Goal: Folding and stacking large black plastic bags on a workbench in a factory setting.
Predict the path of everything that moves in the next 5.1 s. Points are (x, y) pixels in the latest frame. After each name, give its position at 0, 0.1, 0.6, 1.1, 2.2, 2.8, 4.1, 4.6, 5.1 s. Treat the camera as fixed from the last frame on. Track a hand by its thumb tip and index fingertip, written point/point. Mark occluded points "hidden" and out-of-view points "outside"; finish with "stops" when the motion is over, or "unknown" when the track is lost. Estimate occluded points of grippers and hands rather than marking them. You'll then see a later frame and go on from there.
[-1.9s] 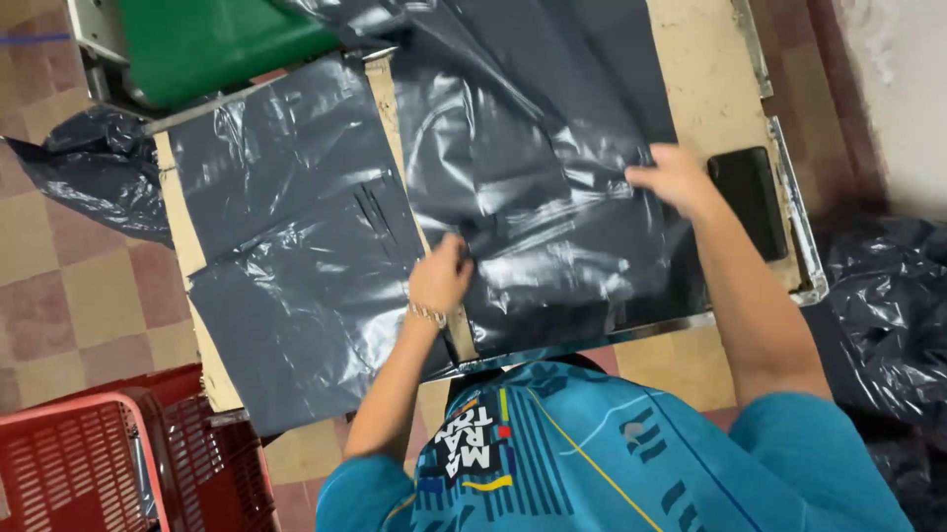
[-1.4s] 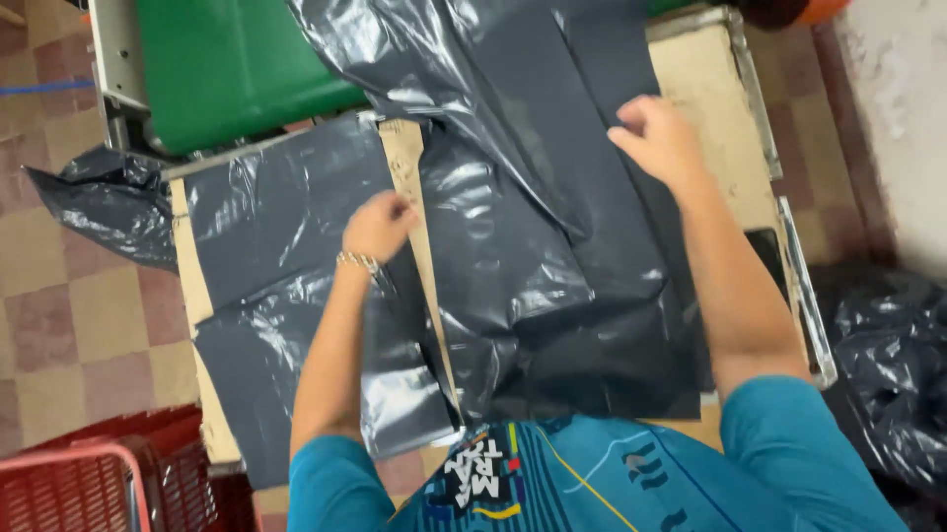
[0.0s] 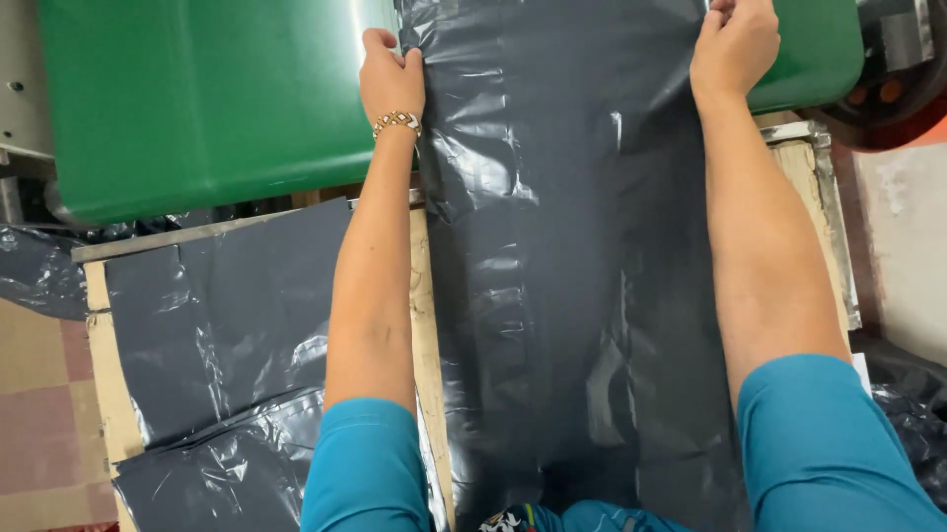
black plastic bag: (570, 244) (569, 244) (587, 285) (587, 285) (588, 444) (609, 476) (660, 510) (577, 333) (577, 316)
left hand: (408, 53)/(394, 46) (408, 52)/(391, 46) (484, 311)/(460, 266) outside outside outside outside/(361, 518) (445, 297)/(427, 280) (438, 273)/(428, 272)
right hand: (729, 15)/(719, 13) (724, 17)/(715, 11) (655, 247)/(659, 234) (771, 526)/(765, 512) (721, 517)/(778, 528) outside outside (672, 249)/(688, 240) (685, 201)/(717, 190)

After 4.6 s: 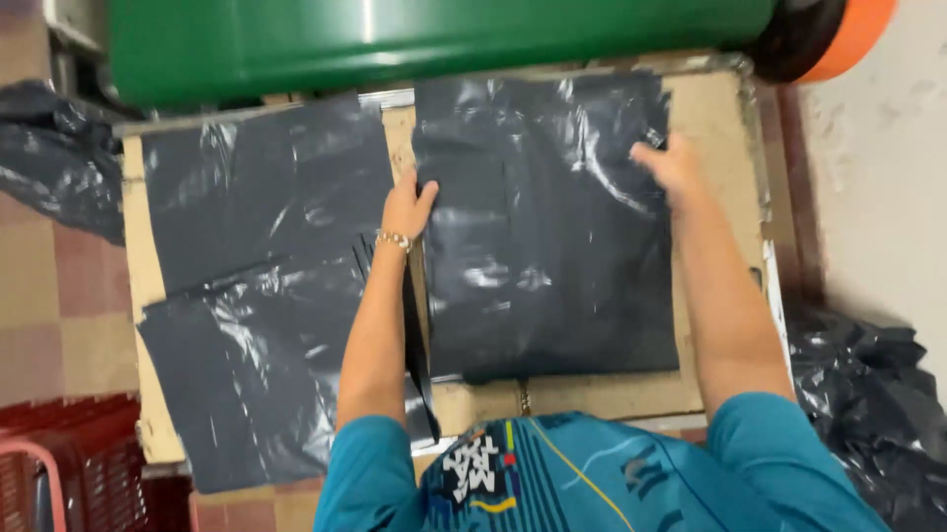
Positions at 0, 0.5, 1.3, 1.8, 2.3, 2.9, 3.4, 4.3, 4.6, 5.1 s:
black plastic bag: (545, 229) (546, 216) (549, 232) (564, 244) (550, 298) (551, 302) (565, 318) (609, 311) stops
black plastic bag: (274, 288) (274, 288) (274, 288) (274, 288) (274, 288) (274, 288) (274, 288) (274, 288) (274, 288) (295, 309)
left hand: (436, 183)/(421, 174) (431, 165)/(423, 165) (465, 186)/(451, 163) (444, 178)/(506, 195) (441, 254)/(429, 236) (535, 312)/(507, 265) (570, 424)/(547, 412) (476, 322)/(469, 297) (262, 335)/(240, 297) (262, 325)/(252, 308)
right hand: (622, 152)/(637, 148) (635, 117)/(661, 109) (621, 143)/(655, 127) (648, 177)/(667, 136) (671, 328)/(655, 332) (561, 291)/(573, 238) (547, 411)/(536, 381) (657, 390)/(689, 372) (504, 413)/(509, 392) (337, 377)/(346, 341)

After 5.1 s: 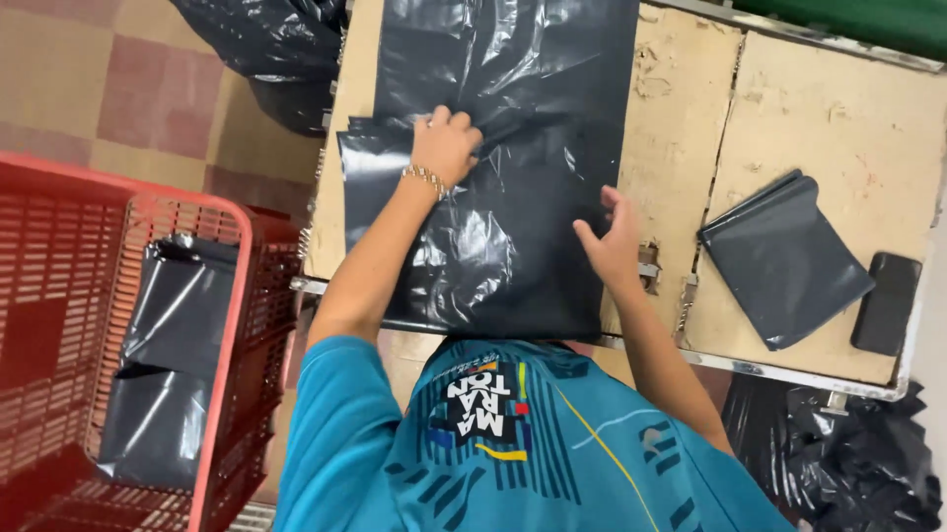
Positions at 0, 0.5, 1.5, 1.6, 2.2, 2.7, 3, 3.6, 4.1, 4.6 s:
black plastic bag: (496, 163) (489, 169) (498, 97) (498, 101) (498, 140) (503, 144) (501, 146) (514, 187) (501, 212) (492, 217)
left hand: (473, 163)/(473, 142) (414, 203)/(420, 197) (396, 182)/(372, 200) (386, 196)/(361, 204) (373, 245)/(366, 254) (527, 178)/(520, 123) (531, 173)/(524, 125) (377, 83)/(448, 112) (393, 150)/(391, 147) (491, 186)/(486, 137)
right hand: (578, 222)/(607, 188) (583, 226)/(573, 210) (612, 76)/(619, 94) (603, 137)/(603, 150) (596, 263)/(608, 255) (605, 89)/(644, 75) (584, 79)/(628, 64) (610, 137)/(614, 128) (601, 245)/(596, 246) (509, 194)/(508, 167)

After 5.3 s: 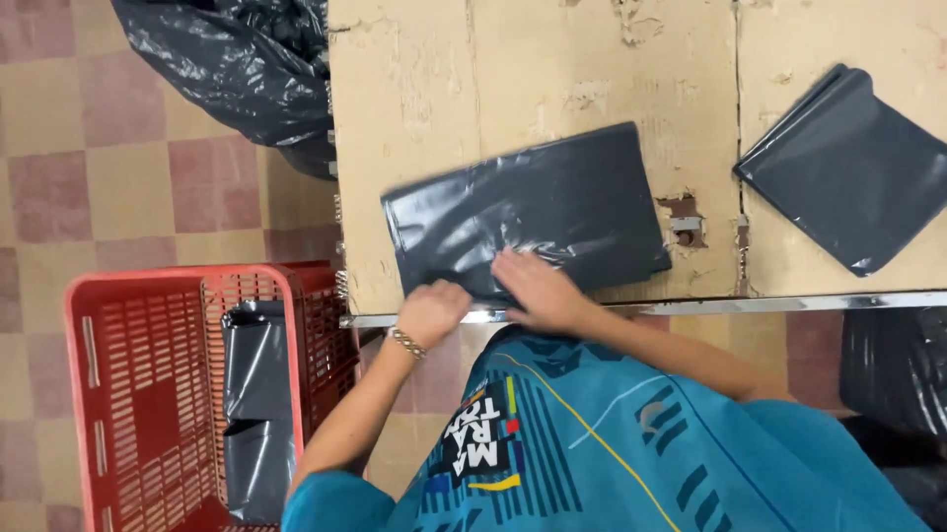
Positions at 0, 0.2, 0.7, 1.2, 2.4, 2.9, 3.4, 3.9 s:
black plastic bag: (525, 214) (550, 237) (581, 213) (645, 232) (895, 168) (885, 161) (885, 161) (894, 201)
left hand: (471, 309)/(465, 308) (544, 299)/(531, 297) (510, 205)/(493, 213) (601, 229)/(584, 219) (827, 116)/(787, 112) (907, 151)/(868, 91) (881, 122)/(846, 74) (913, 159)/(904, 138)
right hand: (510, 311)/(496, 264) (545, 321)/(522, 306) (609, 256)/(605, 270) (649, 273)/(639, 264) (944, 202)/outside (832, 238)/(881, 184) (832, 243)/(896, 186) outside

